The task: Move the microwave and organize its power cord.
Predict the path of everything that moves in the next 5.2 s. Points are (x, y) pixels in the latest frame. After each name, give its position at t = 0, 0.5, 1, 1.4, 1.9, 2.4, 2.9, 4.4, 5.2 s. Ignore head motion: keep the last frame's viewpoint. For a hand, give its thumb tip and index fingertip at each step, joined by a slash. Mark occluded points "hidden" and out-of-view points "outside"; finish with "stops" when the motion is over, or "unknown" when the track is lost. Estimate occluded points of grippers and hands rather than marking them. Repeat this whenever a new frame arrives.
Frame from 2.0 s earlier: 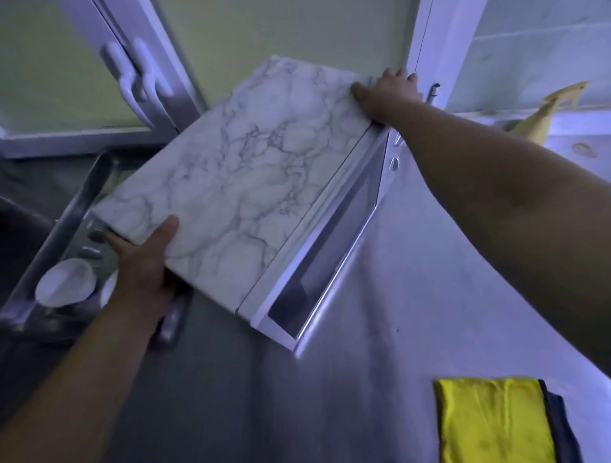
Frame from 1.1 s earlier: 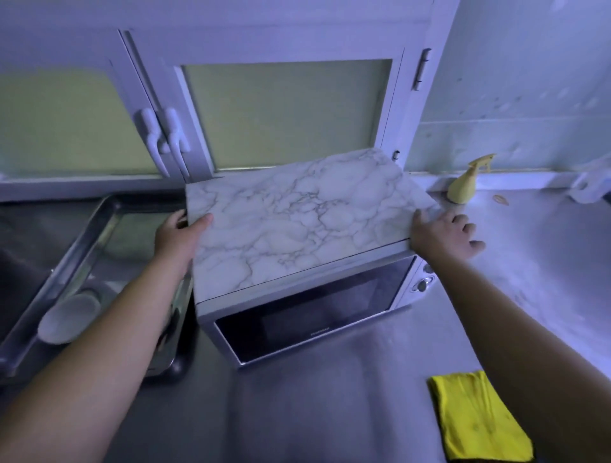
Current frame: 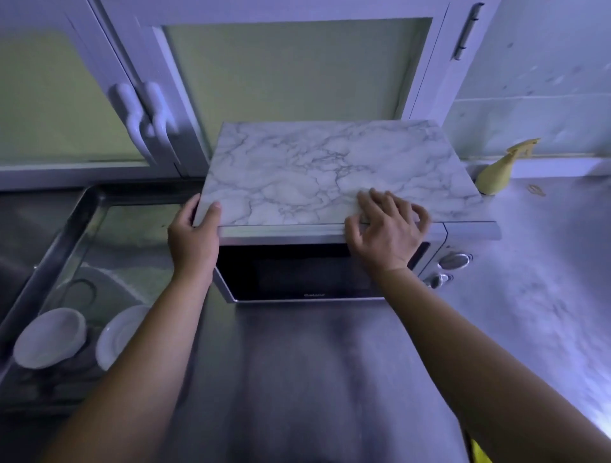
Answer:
marble-topped microwave: (334, 205) (339, 197) (320, 197) stops
yellow cloth with black trim: (477, 452) (477, 452) (477, 452) (477, 452) (508, 448) outside (434, 444) outside (394, 417)
left hand: (216, 204)/(212, 194) (225, 191)/(222, 183) (285, 295)/(300, 299) (460, 454)/(466, 454) outside/(487, 447) (476, 444)/(502, 440) (350, 415)/(379, 421) outside (357, 382)/(358, 374)
right hand: (362, 214)/(364, 199) (364, 198)/(364, 186) (476, 412)/(472, 399) outside outside (596, 446)/(591, 418) (500, 428)/(478, 416) (499, 442)/(496, 447) (443, 379)/(442, 372)

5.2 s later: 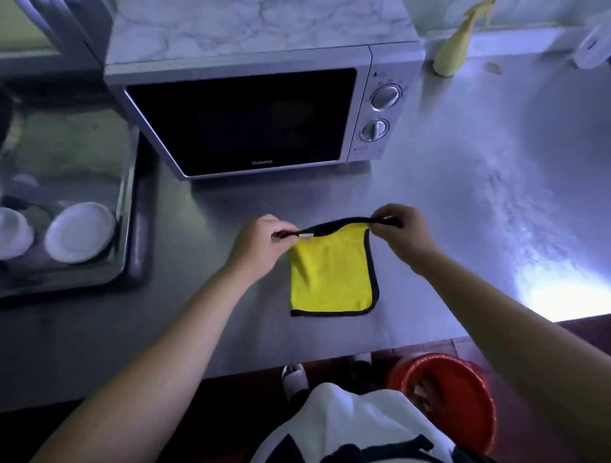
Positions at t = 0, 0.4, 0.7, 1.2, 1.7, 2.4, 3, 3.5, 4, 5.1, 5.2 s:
yellow cloth with black trim: (332, 269) (331, 278) (330, 278) (329, 280) (374, 253) (444, 254) (481, 153) (513, 124) (545, 69) stops
left hand: (294, 238)/(296, 232) (303, 294)/(304, 287) (322, 270)/(301, 242) (308, 266)/(300, 243) (337, 259)/(336, 242) (420, 236)/(423, 234) (461, 153)/(454, 121) (496, 124)/(503, 105) (540, 72)/(531, 56) (416, 168)/(428, 159) (384, 176)/(397, 167)
right hand: (373, 230)/(372, 223) (367, 301)/(365, 281) (335, 266)/(344, 236) (356, 262)/(362, 243) (423, 263)/(424, 258) (485, 257)/(465, 242) (514, 151)/(507, 128) (549, 117)/(542, 98) (565, 61)/(571, 44) (483, 132)/(482, 121) (469, 135)/(467, 124)

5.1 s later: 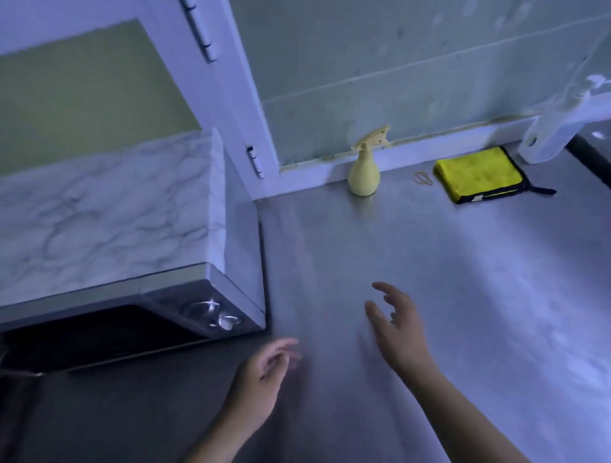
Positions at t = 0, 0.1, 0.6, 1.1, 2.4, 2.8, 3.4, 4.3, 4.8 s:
black power cord: hidden hidden hidden hidden hidden (144, 130) (133, 122) (122, 125) (48, 109)
left hand: (285, 360)/(297, 348) (233, 384)/(248, 373) outside outside (8, 253)/(13, 222) (5, 251)/(4, 220) (3, 250)/(4, 221) outside/(1, 224) outside/(1, 269)
right hand: (368, 305)/(369, 286) (339, 321)/(339, 303) (54, 344)/(53, 318) (138, 251)/(215, 230) (173, 134)/(185, 142) (161, 124)/(163, 127) (112, 116)/(135, 135) (84, 127)/(126, 147) (78, 85)/(93, 83)

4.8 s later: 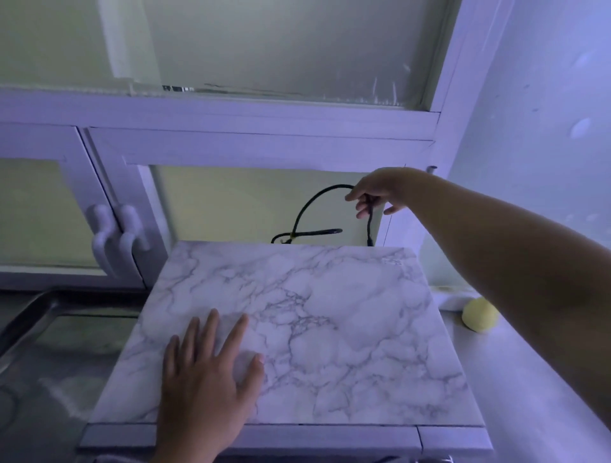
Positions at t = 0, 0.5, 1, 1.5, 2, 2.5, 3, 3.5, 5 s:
black power cord: (310, 210) (304, 201) (310, 276) (351, 319) (329, 309) (401, 315) (442, 266) (467, 308) (405, 357)
left hand: (257, 364)/(244, 329) (252, 396)/(238, 353) (259, 346)/(243, 305) (266, 332)/(254, 301) (267, 332)/(253, 305) (203, 356)/(201, 341) (192, 344)/(199, 325) (200, 350)/(202, 328) (413, 279)/(403, 280)
right hand: (347, 203)/(355, 203) (352, 186)/(356, 188) (353, 216)/(359, 221) (378, 274)/(367, 272) (307, 356)/(335, 319) (423, 362)/(420, 334) (464, 294)/(472, 298) (476, 345)/(485, 352) (412, 376)/(403, 380)

